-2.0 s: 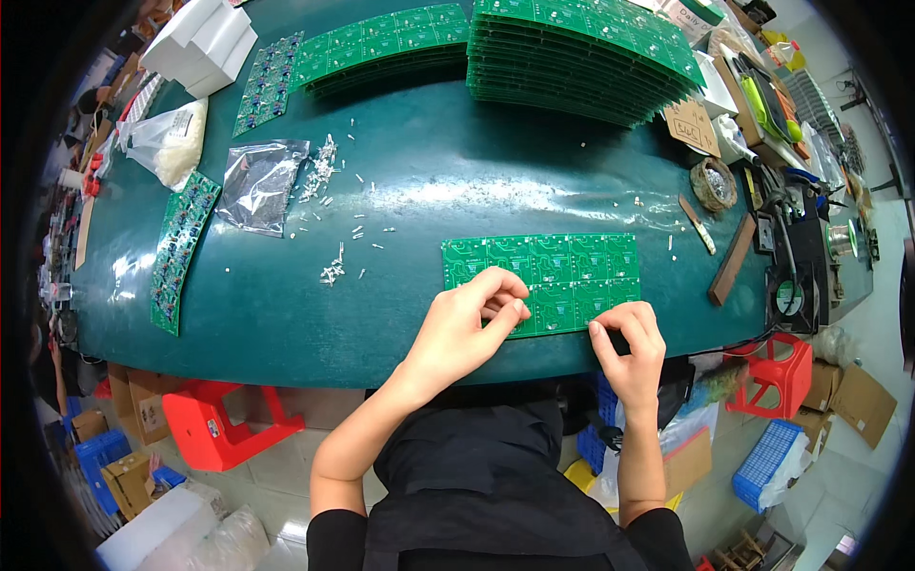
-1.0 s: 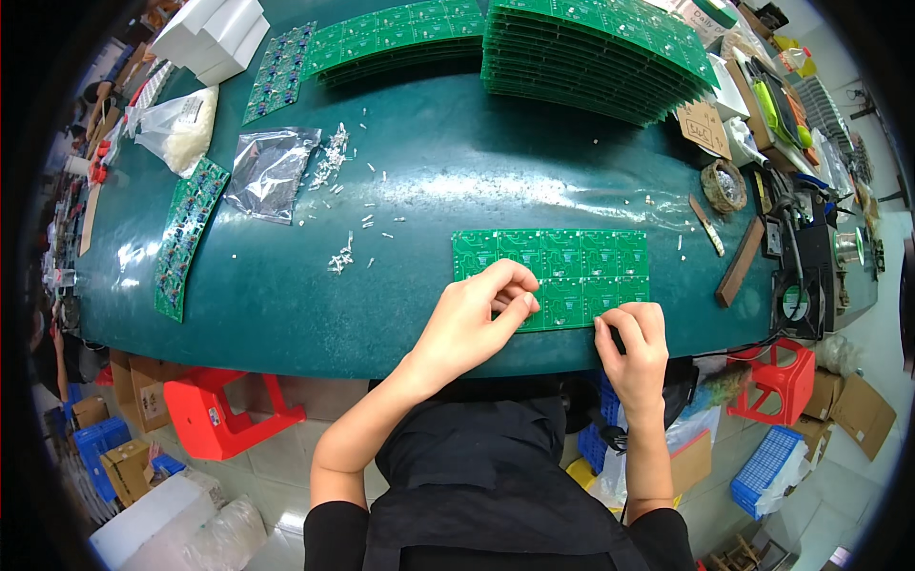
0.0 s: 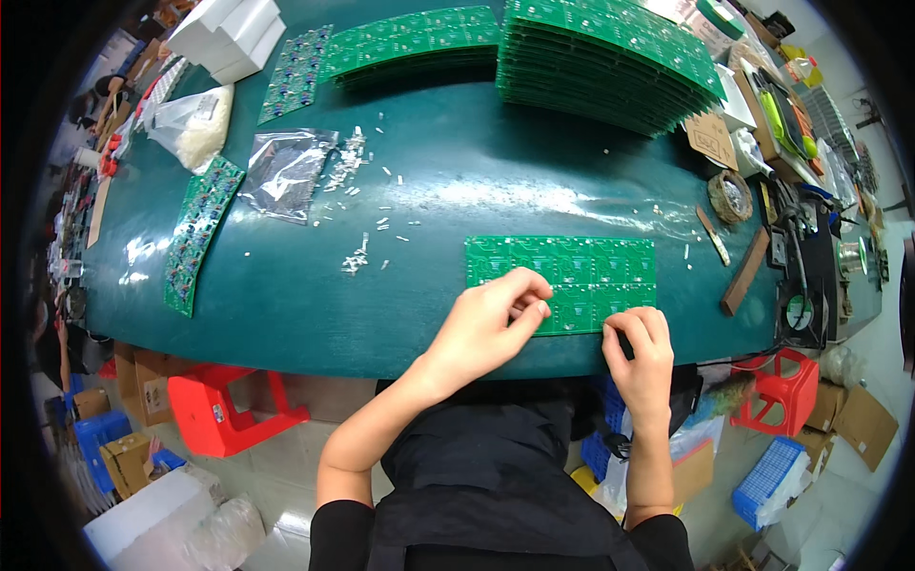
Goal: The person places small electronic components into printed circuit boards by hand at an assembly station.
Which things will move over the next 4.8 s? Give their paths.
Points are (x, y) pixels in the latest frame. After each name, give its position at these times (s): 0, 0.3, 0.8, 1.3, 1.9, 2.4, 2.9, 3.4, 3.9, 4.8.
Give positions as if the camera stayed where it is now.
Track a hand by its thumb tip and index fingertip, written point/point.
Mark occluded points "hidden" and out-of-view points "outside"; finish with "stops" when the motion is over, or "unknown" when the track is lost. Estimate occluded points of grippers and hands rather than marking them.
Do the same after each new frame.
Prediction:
small white electronic component: hidden hidden hidden (612, 364) (618, 366) (638, 323) (634, 322) (636, 322) (628, 315) hidden
left hand: (542, 306)/(544, 295) (523, 293)/(527, 281) (478, 249)/(474, 244) (612, 364)/(610, 334) (619, 363)/(620, 335) (501, 334)/(516, 234) (502, 333)/(507, 244) stops
right hand: (607, 331)/(612, 324) (628, 333)/(629, 322) (619, 335)/(625, 322) (613, 370)/(620, 358) (617, 367)/(625, 363) (641, 330)/(646, 325) (637, 328)/(644, 323) (639, 330)/(644, 324) (631, 325)/(638, 315) (612, 328)/(620, 327)

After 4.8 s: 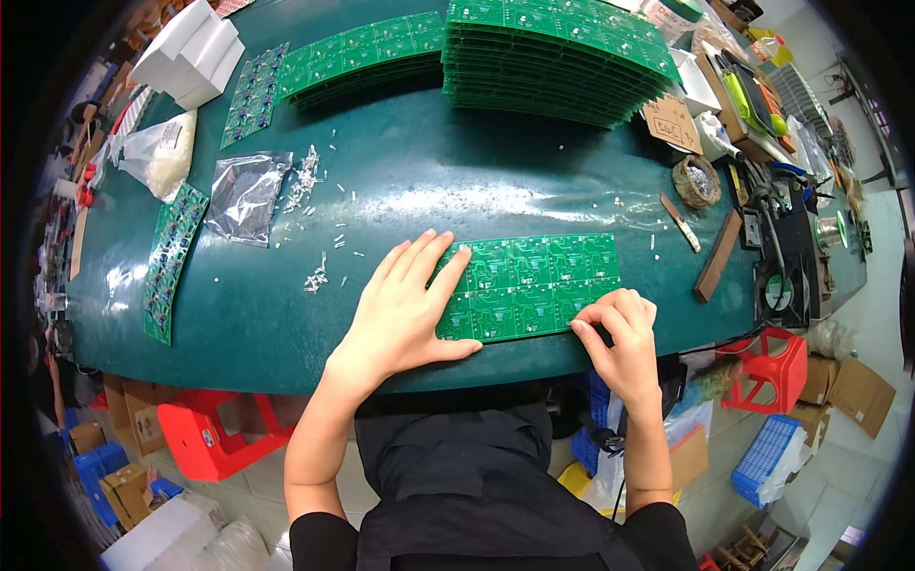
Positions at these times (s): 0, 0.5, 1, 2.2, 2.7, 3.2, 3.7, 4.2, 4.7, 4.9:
green circuit board panel: (522, 288) (522, 288) (522, 288) (522, 288) (522, 288) (522, 288) (521, 282) (311, 157) (352, 39) (359, 42)
right hand: (576, 324)/(584, 323) (577, 326)/(585, 323) (567, 326)/(576, 321) (578, 327)/(579, 321) (575, 327)/(576, 321) (575, 329)/(577, 318) (688, 184)/(681, 174) (699, 205)/(695, 194) (690, 207)/(687, 202) (690, 206)/(687, 201)

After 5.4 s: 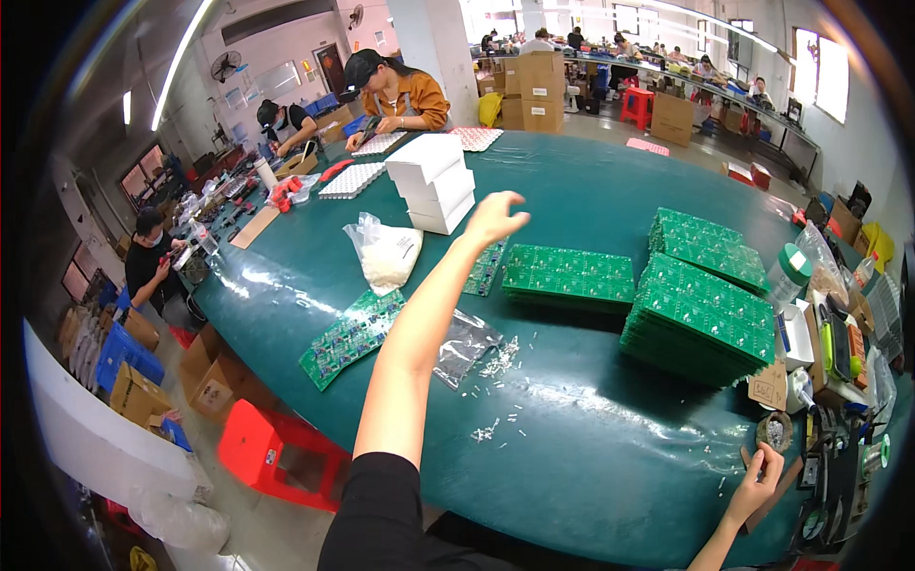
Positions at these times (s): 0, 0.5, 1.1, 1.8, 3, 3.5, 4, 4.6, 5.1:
green circuit board panel: (483, 264) (484, 247) (558, 442) (636, 489) stops
left hand: (523, 232)/(513, 196) (479, 265)/(469, 258) (489, 407)/(510, 404) (523, 433)/(525, 428) (572, 492)/(577, 495) (498, 439)/(499, 432) (494, 437)/(496, 433) (502, 443)/(504, 438) (532, 458)/(532, 454)
right hand: (761, 453)/(760, 448) (762, 455)/(761, 450) (705, 471)/(705, 445) (707, 500)/(717, 481) (584, 495)/(592, 491) (592, 482)/(595, 479) stops

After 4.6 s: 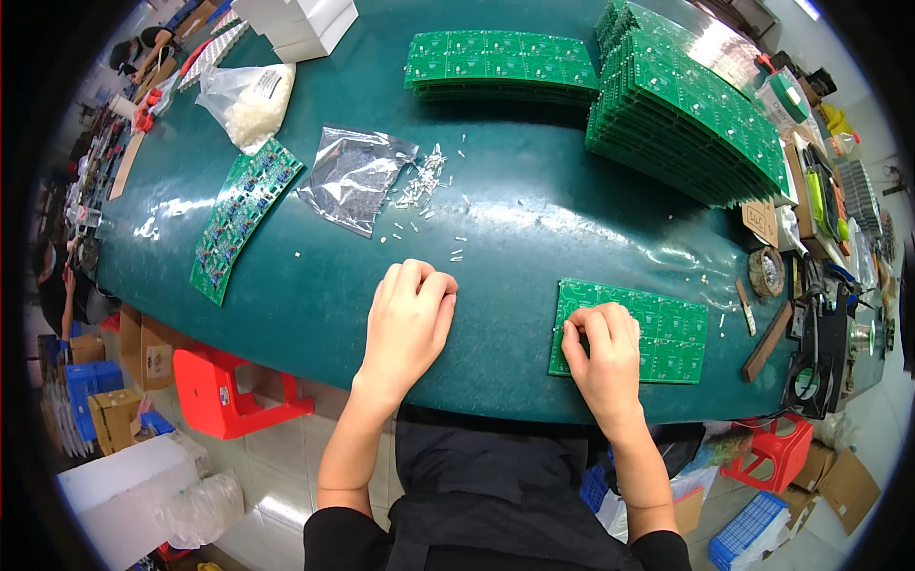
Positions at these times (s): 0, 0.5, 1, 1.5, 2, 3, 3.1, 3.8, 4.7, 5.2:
left hand: (446, 297)/(446, 290) (492, 311)/(491, 304) (576, 363)/(575, 334) (547, 337)/(549, 320) (438, 285)/(435, 279) (548, 328)/(554, 319) (554, 332)/(559, 320) (611, 367)/(612, 337) (454, 265)/(453, 255) (437, 268)/(436, 255)
right hand: (571, 327)/(576, 321) (572, 325)/(576, 320) (584, 365)/(586, 353) (611, 340)/(617, 339) (609, 333)/(614, 330) (610, 334)/(612, 323) (609, 338)/(612, 326) (616, 365)/(621, 359) (644, 337)/(649, 336) (638, 335)/(643, 333)

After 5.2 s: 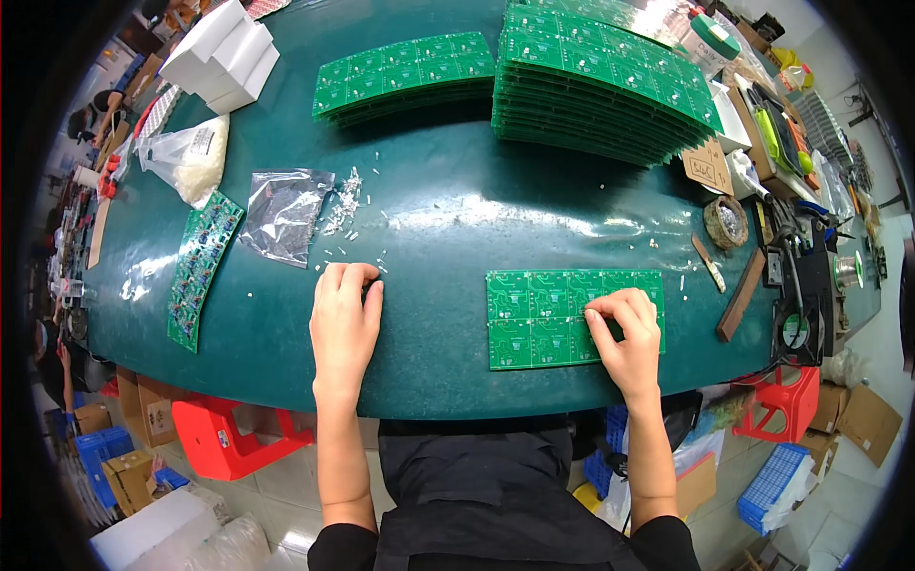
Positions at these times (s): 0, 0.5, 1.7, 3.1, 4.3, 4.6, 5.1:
left hand: (373, 284)/(370, 272) (372, 280)/(371, 276) (537, 348)/(540, 340) (367, 285)/(359, 283) (417, 292)/(419, 285) (436, 314)/(435, 305) (496, 344)/(496, 326)
right hand: (590, 314)/(593, 312) (587, 314)/(591, 310) (605, 329)/(614, 318) (619, 310)/(622, 305) (623, 309)/(625, 306) (619, 314)/(622, 305) (620, 318)/(624, 312)

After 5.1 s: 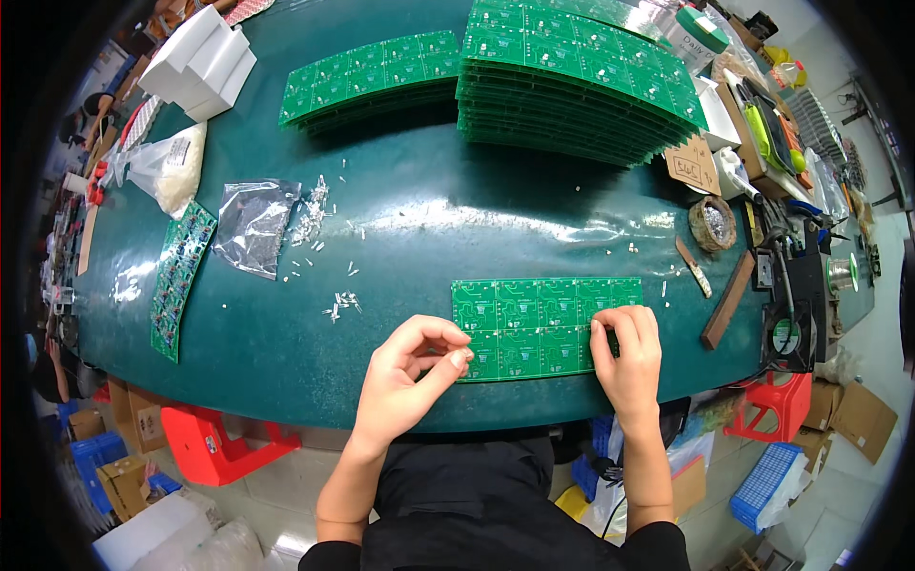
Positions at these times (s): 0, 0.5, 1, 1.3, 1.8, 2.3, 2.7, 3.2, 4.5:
small white electronic component: (467, 354) (502, 363) (550, 366) (573, 372) (627, 318) (623, 315) hidden hidden hidden
left hand: (461, 357)/(461, 338) (493, 364)/(496, 349) (539, 368)/(534, 336) (559, 372)/(558, 342) (421, 352)/(424, 338) (453, 365)/(450, 343) (462, 363)/(462, 344) (391, 267)/(383, 257) (475, 386)/(475, 382)
right hand: (597, 327)/(600, 321) (596, 326)/(600, 323) (577, 366)/(582, 347) (583, 365)/(589, 357) (631, 321)/(636, 317) (627, 322)/(632, 317) (636, 320)/(640, 318) (643, 324)/(644, 313) (484, 384)/(491, 378)

